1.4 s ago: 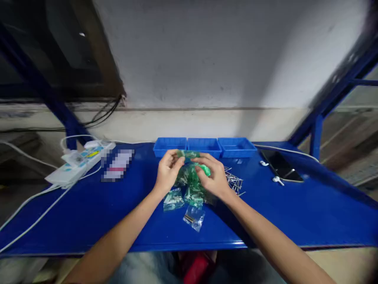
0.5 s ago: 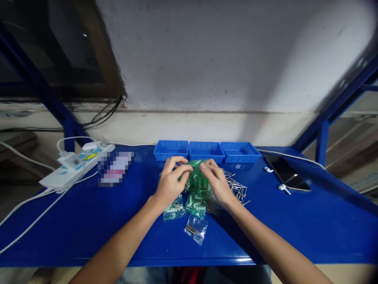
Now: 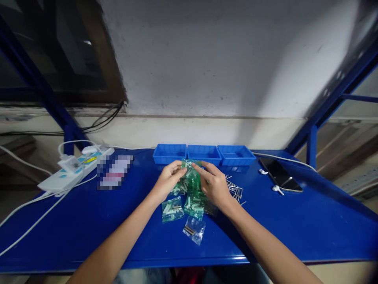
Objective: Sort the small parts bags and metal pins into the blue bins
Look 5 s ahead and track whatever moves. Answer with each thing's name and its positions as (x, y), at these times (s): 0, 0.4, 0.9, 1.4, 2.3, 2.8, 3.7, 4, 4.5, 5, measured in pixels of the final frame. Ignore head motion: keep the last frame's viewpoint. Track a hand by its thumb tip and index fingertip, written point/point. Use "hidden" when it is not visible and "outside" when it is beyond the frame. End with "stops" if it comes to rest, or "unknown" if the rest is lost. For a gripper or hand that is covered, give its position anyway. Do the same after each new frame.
small green parts bag: (188, 166) (176, 147) (173, 154) (173, 154) (173, 154) (173, 154) hidden hidden hidden hidden
small green parts bag: hidden hidden (171, 177) (195, 174) (191, 166) (185, 170) (168, 154) (168, 154) (168, 154) hidden
small green parts bag: hidden hidden hidden hidden hidden hidden (167, 174) (191, 169) (188, 172) (171, 154)
left hand: (189, 169)/(189, 168) (173, 152)/(176, 142) (175, 178)/(174, 174) (193, 177)/(190, 179) (184, 167)/(186, 167) (180, 162)/(184, 171) (167, 175)/(165, 171) (184, 177)/(191, 176) (187, 172)/(188, 173) (172, 154)/(171, 147)
right hand: (203, 174)/(190, 165) (202, 173)/(194, 165) (211, 177)/(199, 177) (203, 168)/(195, 171) (198, 173)/(193, 171) (198, 176)/(190, 167) (193, 176)/(189, 177) (194, 171)/(192, 177) (199, 178)/(189, 175) (206, 169)/(200, 166)

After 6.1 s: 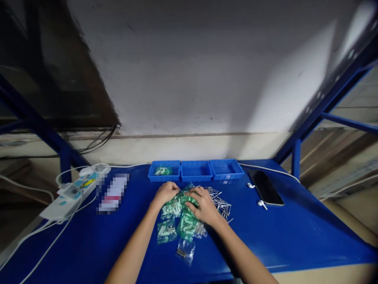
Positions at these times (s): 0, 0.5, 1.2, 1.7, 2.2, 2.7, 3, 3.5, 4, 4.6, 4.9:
small clear parts bag: hidden hidden (188, 200) (184, 211) (217, 176) (193, 174) stops
clear bag of dark metal pins: (185, 251) (185, 251) (185, 251) (185, 251) (185, 251) (185, 251) (185, 253) outside (189, 238) (186, 249) (207, 204)
left hand: (178, 190)/(179, 191) (180, 190)/(179, 191) (182, 214)/(186, 212) (177, 214)/(180, 211) (166, 227)/(171, 218) (165, 233)/(158, 223) (160, 230)/(155, 221) (154, 234)/(156, 233) (184, 245)/(185, 243) (173, 248)/(182, 254) (165, 233)/(166, 220)
right hand: (187, 203)/(185, 195) (188, 204)/(186, 197) (192, 202)/(195, 191) (193, 221)/(187, 216) (222, 190)/(226, 181) (203, 232)/(200, 229) (185, 280)/(179, 275) outside (195, 232)/(192, 241) (187, 247)/(190, 238) (216, 215)/(216, 215)

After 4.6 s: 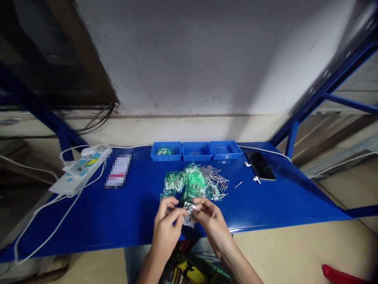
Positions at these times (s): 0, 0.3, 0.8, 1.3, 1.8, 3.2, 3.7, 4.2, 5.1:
clear bag of dark metal pins: (190, 213) (210, 176) (197, 152) stops
small green parts bag: hidden hidden hidden (172, 182) (194, 195) (165, 152) (165, 152) (165, 152) hidden
small green parts bag: hidden hidden hidden hidden hidden (172, 178) (164, 170) (158, 170) (166, 152)
left hand: (179, 211)/(187, 216) (171, 201)/(171, 191) (161, 194)/(162, 192) (165, 182)/(164, 184) (181, 204)/(184, 202) (168, 161)/(165, 159) (165, 173)/(159, 167) (158, 173)/(157, 166) (165, 198)/(166, 197)
right hand: (192, 209)/(194, 204) (219, 182)/(219, 182) (211, 160)/(214, 153) (211, 195)/(208, 196) (193, 194)/(193, 193) (193, 216)/(186, 204) (199, 214)/(193, 212) stops

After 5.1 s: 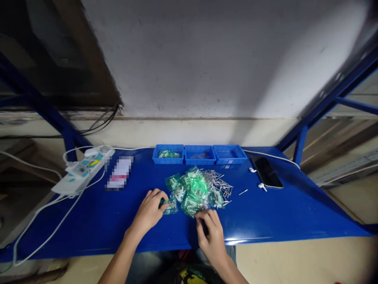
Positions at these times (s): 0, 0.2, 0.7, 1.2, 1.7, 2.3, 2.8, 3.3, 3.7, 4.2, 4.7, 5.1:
green bag of short metal pins: (169, 207) (177, 197) (196, 212) (180, 181) (170, 154) (170, 154) (170, 154) hidden hidden hidden hidden hidden
small green parts bag: hidden hidden hidden hidden hidden hidden (179, 189) (188, 162) (174, 162) (170, 157) stops
left hand: (166, 202)/(167, 202) (174, 200)/(171, 199) (182, 218)/(185, 211) (175, 179)/(173, 173) (177, 188)/(174, 186) (177, 198)/(173, 195) (173, 191)/(172, 192) (173, 161)/(176, 161) (173, 164)/(171, 160) (185, 175)/(185, 171) (186, 172)/(185, 169) (183, 169)/(182, 167)
right hand: (200, 221)/(195, 220) (196, 211)/(194, 205) (199, 223)/(200, 213) (198, 203)/(193, 197) (212, 193)/(210, 190) (202, 222)/(198, 221) (191, 201)/(192, 190) (191, 164)/(193, 159) (193, 171)/(186, 168) (194, 172)/(192, 168) (194, 171)/(195, 159) (190, 172)/(191, 171)

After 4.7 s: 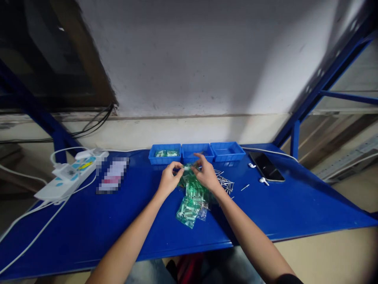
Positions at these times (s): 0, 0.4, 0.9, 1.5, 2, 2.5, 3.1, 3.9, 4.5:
small green parts bag: (187, 170) (184, 169) (184, 167) (185, 167) (184, 167) (164, 142) (167, 154) stops
small green parts bag: hidden hidden hidden hidden hidden (171, 182) (181, 179) (186, 168) (183, 169)
left hand: (184, 169)/(183, 168) (180, 166)/(180, 164) (182, 168)/(182, 167) (184, 169)/(184, 168) (177, 162)/(181, 166) (162, 145)/(159, 143) (185, 176)/(184, 173) (181, 170)/(181, 171) (179, 165)/(181, 164)
right hand: (193, 169)/(193, 156) (188, 168)/(189, 168) (187, 168)/(188, 168) (186, 169)/(187, 169) (189, 168)/(188, 169) (199, 164)/(193, 160) (197, 172)/(195, 167) (192, 162)/(191, 171) (193, 172)/(185, 169)

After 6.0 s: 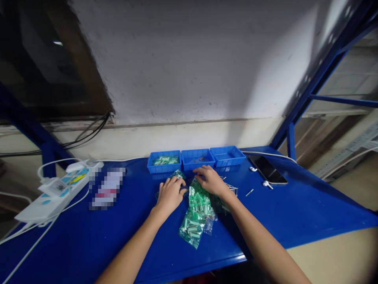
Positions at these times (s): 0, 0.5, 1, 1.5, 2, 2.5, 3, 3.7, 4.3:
small clear parts bag: hidden (186, 173) (188, 170) (186, 173) (190, 177) (189, 175) (188, 174) (198, 159) (198, 159)
left hand: (183, 190)/(185, 187) (181, 174)/(182, 171) (188, 177)/(188, 174) (187, 180)/(188, 180) (186, 181)/(188, 181) (184, 176)/(184, 168) (185, 178)/(186, 173) (183, 186)/(188, 186) (180, 178)/(183, 177)
right hand: (197, 176)/(192, 173) (191, 171)/(189, 171) (191, 173)/(191, 177) (192, 179)/(189, 167) (198, 177)/(193, 166) (194, 173)/(193, 163) (196, 176)/(193, 175) (202, 173)/(199, 172) (195, 176)/(192, 172)

